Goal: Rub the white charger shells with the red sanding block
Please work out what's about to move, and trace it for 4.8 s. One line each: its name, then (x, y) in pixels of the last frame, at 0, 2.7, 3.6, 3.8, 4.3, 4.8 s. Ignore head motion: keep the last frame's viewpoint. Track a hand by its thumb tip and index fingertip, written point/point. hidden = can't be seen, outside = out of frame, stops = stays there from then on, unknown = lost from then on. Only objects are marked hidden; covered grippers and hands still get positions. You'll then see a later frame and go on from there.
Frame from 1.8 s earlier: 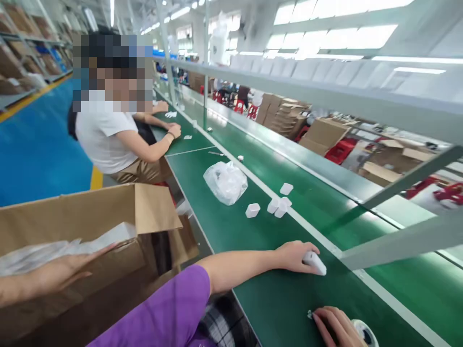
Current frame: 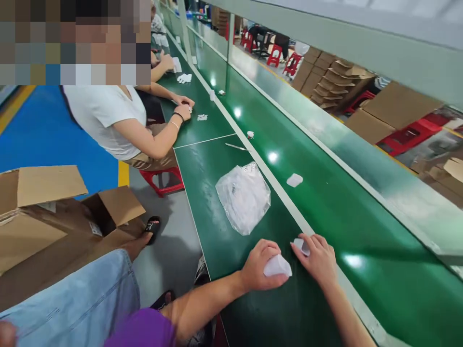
white charger shell: hidden hidden (292, 212) (272, 224) (276, 246) (271, 249)
left hand: (288, 281)/(279, 258) (242, 169)/(238, 193) unknown

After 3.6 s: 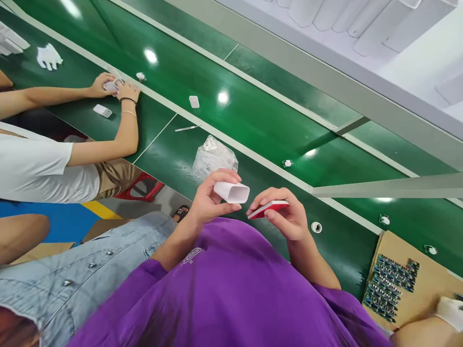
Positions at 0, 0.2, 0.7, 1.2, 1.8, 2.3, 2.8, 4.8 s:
red sanding block: (268, 209) (265, 208) (256, 208) (260, 202) (260, 207) (253, 204) (246, 230) (263, 204)
white charger shell: (231, 193) (229, 197) (231, 206) (231, 211) (239, 212) (240, 252) (225, 233) hidden
left hand: (244, 210)/(235, 184) (248, 209)/(239, 187) (246, 209)/(246, 193) (246, 215)/(238, 196) (251, 218)/(246, 200) (251, 237)/(250, 223) (243, 233)/(235, 211) unknown
right hand: (265, 213)/(262, 206) (261, 206)/(259, 198) (250, 200)/(248, 200) (261, 182)/(257, 191) (251, 186)/(251, 195) (242, 193)/(243, 197) (239, 214)/(241, 215) (260, 192)/(261, 198)

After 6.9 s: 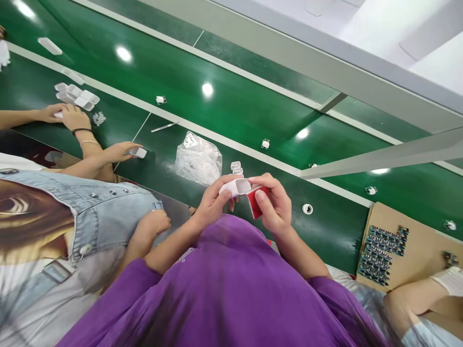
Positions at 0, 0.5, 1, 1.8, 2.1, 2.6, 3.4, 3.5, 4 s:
red sanding block: (257, 201) (255, 198) (262, 200) (255, 209) (258, 196) (260, 207) (286, 196) (283, 204) (263, 205)
white charger shell: (235, 188) (236, 198) (241, 205) (239, 205) (242, 212) (235, 205) (244, 200) (240, 200) (241, 212)
left hand: (228, 189)/(240, 180) (246, 202)/(246, 190) (247, 211)/(248, 197) (248, 212)/(247, 195) (246, 226)/(249, 203) (243, 214)/(248, 197) (238, 205)/(246, 187) (234, 205)/(243, 186) (249, 216)/(254, 195)
right hand: (256, 191)/(245, 182) (247, 188)/(249, 192) (263, 179)/(263, 191) (248, 196)/(254, 203) (259, 177)/(259, 187) (242, 201)/(248, 207) (290, 172)/(281, 182) (291, 181)/(284, 189) (245, 192)/(253, 202)

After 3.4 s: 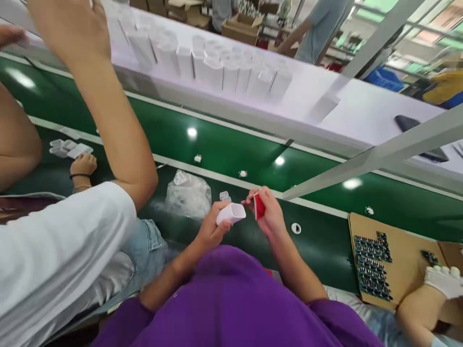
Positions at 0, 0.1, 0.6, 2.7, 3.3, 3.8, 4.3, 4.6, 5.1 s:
red sanding block: (259, 206) (257, 211) (245, 215) (244, 216) (245, 217) (245, 219) (244, 221) (253, 215) (245, 224)
white charger shell: (231, 214) (228, 214) (229, 222) (210, 199) (185, 187) (176, 194) (166, 203) stops
left hand: (227, 219)/(232, 207) (224, 219)/(230, 206) (236, 227)/(238, 210) (215, 203)/(209, 196) (166, 184)/(167, 181) (183, 190)/(175, 184) (222, 212)/(231, 214) (229, 224)/(223, 209) (231, 227)/(229, 213)
right hand: (257, 188)/(255, 198) (258, 193)/(257, 202) (231, 207)/(237, 213) (238, 203)/(244, 210) (238, 205)/(242, 213) (233, 226)/(229, 220) (233, 223)/(229, 215) (247, 205)/(242, 200) (239, 220)/(239, 223)

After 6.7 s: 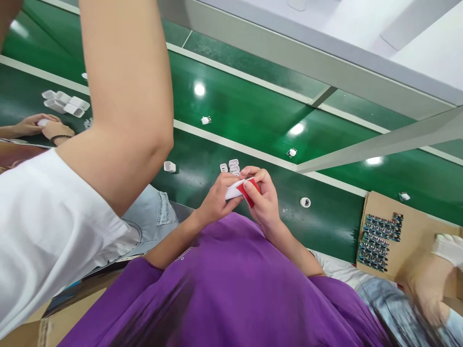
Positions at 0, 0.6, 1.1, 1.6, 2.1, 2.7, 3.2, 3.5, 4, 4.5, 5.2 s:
red sanding block: (249, 192) (253, 185) (248, 175) (226, 186) (249, 190) (385, 47) outside hidden hidden hidden outside
white charger shell: (234, 191) (233, 185) (236, 191) (222, 193) (237, 196) (235, 158) hidden hidden hidden hidden (299, 112)
white charger shell: (409, 24) (409, 24) (409, 24) (409, 24) (409, 24) (409, 24) (409, 24) (409, 24) (409, 24) (409, 24) (420, 54)
bunch of white charger shells: hidden hidden hidden hidden hidden outside outside outside (265, 176) (260, 174) (260, 174)
left hand: (243, 196)/(243, 181) (242, 191)/(240, 178) (241, 195)/(240, 180) (228, 198)/(227, 182) (243, 198)/(248, 184) (230, 126)/(236, 149) outside outside (255, 171)/(254, 171) unknown
right hand: (246, 180)/(253, 185) (254, 170)/(254, 179) (249, 157)/(252, 170) (226, 169)/(236, 180) (243, 177)/(249, 185) outside/(350, 35) outside unknown

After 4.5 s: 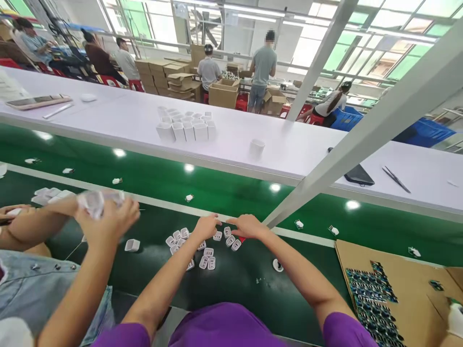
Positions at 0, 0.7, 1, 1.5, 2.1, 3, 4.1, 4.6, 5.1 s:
red sanding block: hidden (263, 193) (241, 212) (235, 224) (218, 232) (218, 142) (222, 126) (247, 259) hidden
white charger shell: hidden (196, 200) (200, 208) (201, 213) (180, 236) (156, 262) hidden (147, 250) (156, 205)
white charger shell: (256, 149) (251, 170) (232, 188) (232, 192) (214, 205) hidden hidden hidden hidden
bunch of white charger shells: hidden hidden hidden hidden hidden hidden (210, 129) (229, 245) hidden

